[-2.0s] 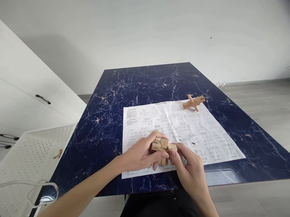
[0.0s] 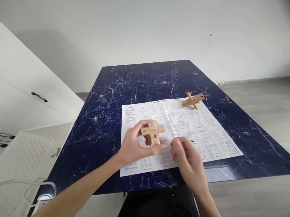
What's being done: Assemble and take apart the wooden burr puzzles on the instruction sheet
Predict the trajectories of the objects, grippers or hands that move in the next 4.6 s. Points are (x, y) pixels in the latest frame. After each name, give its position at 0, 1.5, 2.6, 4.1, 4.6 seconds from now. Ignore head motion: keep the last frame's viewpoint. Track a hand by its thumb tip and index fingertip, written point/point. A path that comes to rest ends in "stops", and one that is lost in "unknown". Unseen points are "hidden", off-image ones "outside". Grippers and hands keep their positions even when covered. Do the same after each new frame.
pale wooden block burr puzzle: (153, 132) (160, 136) (160, 136) (163, 142) (163, 147)
pale wooden block marked 2: hidden (174, 136) (180, 145) (171, 149) (170, 150)
left hand: (165, 149)/(158, 126) (171, 155)/(166, 126) (171, 154)/(165, 127) (170, 160)/(171, 131) (172, 163)/(173, 137)
right hand: (174, 141)/(170, 149) (173, 142)/(178, 136) (172, 141)/(173, 138) (168, 148)/(173, 142) (168, 148)/(172, 143)

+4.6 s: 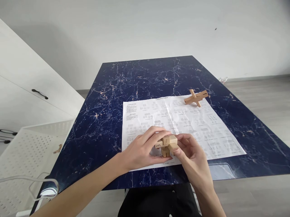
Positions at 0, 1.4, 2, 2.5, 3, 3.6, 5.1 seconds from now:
pale wooden block burr puzzle: (165, 145) (166, 145) (165, 148) (166, 148) (206, 112) (204, 112) (204, 112)
pale wooden block marked 2: (172, 148) (168, 151) (168, 153) (168, 151) hidden hidden hidden
left hand: (173, 161)/(175, 135) (175, 164)/(173, 136) (173, 172)/(177, 140) (172, 168)/(174, 130) (163, 142)/(166, 136) (162, 139)/(164, 141) (144, 118)/(145, 120)
right hand: (170, 145)/(174, 141) (172, 147)/(173, 136) (174, 146)/(171, 154) (176, 142)/(176, 160) (212, 113)/(205, 125) (198, 138)/(196, 145) (195, 140)/(192, 150)

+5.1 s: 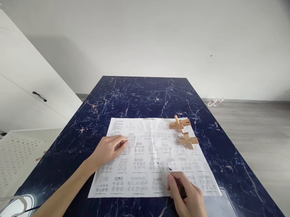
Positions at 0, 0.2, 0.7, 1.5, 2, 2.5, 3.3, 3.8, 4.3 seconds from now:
left hand: (126, 143)/(128, 144) (127, 143)/(128, 145) (127, 150)/(128, 152) (130, 158)/(130, 160) (130, 159)/(131, 160) (121, 139)/(123, 139) (112, 128)/(112, 127) stops
right hand: (169, 177)/(168, 186) (170, 178)/(167, 186) (171, 177)/(170, 185) (171, 176)/(171, 183) (172, 175)/(169, 181) (171, 173)/(169, 181) (170, 171)/(171, 179) stops

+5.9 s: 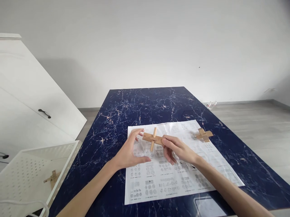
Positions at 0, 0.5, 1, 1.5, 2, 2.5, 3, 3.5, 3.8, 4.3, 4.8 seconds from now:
flat wooden slat with side notch: (154, 139) (150, 151) (150, 150) (149, 153) (151, 155) (151, 155) (159, 137) (157, 142) stops
flat wooden slat with side notch: (153, 139) (150, 153) (150, 152) (150, 155) (151, 155) (151, 153) (150, 150) (150, 151) (148, 149) stops
left hand: (151, 158)/(144, 130) (154, 177)/(152, 140) (155, 172)/(152, 140) (154, 175)/(152, 141) (156, 177)/(153, 142) (156, 174)/(154, 143) (155, 169)/(151, 138) (155, 170)/(151, 138) (155, 165)/(149, 138) stops
right hand: (162, 139)/(165, 149) (157, 150)/(161, 160) (156, 147)/(162, 159) (156, 153)/(158, 163) (155, 154)/(160, 165) (158, 155)/(163, 166) (162, 139)/(168, 149) (159, 145)/(161, 148) (159, 155)/(156, 147) (157, 159)/(155, 157) (158, 160)/(154, 159)

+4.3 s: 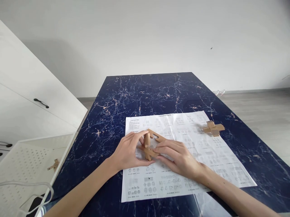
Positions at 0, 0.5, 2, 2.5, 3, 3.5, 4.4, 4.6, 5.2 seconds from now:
flat wooden slat with closed slot: (150, 153) (150, 154) (150, 155) (149, 156) (150, 155) (150, 156) (149, 157) stops
left hand: (154, 162)/(150, 133) (155, 161)/(149, 132) (156, 162)/(151, 130) (151, 160)/(150, 130) (153, 161)/(150, 129) (152, 161)/(150, 129) (149, 157)/(149, 128) (150, 158)/(149, 128) (153, 165)/(151, 129)
right hand: (157, 157)/(154, 154) (158, 157)/(153, 157) (159, 158)/(153, 157) (158, 161)/(154, 161) (159, 159)/(155, 158) (159, 159)/(155, 157) (159, 162)/(154, 160) (159, 161)/(154, 159) (160, 162)/(155, 161)

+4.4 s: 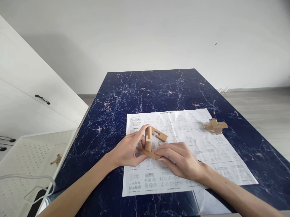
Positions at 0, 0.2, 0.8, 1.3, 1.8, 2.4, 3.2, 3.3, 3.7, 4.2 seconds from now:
flat wooden slat with side notch: (159, 134) (159, 134) (159, 134) (159, 134) (159, 134) (159, 134) (156, 145) (157, 147) (144, 132) (137, 125)
flat wooden slat with side notch: (148, 139) (148, 139) (149, 139) (144, 142) (136, 134) (142, 141) (150, 150) (150, 152) (142, 139) (134, 130)
flat wooden slat with closed slot: (150, 154) (151, 153) (152, 155) (149, 159) (149, 164) (164, 125) (159, 138) (160, 141) (147, 126) (137, 120)
left hand: (150, 154)/(150, 125) (151, 155)/(150, 124) (154, 161)/(152, 125) (147, 136)/(149, 136) (137, 123)/(139, 126) (143, 131)/(139, 133) (156, 155)/(160, 139) (158, 161)/(165, 140) (150, 141)/(155, 126) (141, 130)/(142, 118)
right hand: (160, 159)/(155, 157) (160, 157)/(155, 155) (161, 158)/(156, 157) (162, 160)/(155, 159) (162, 162)/(158, 163) (172, 124)/(173, 129) (162, 137)/(165, 143) (164, 135)/(166, 142) (164, 133)/(167, 139) (173, 125)/(173, 127)

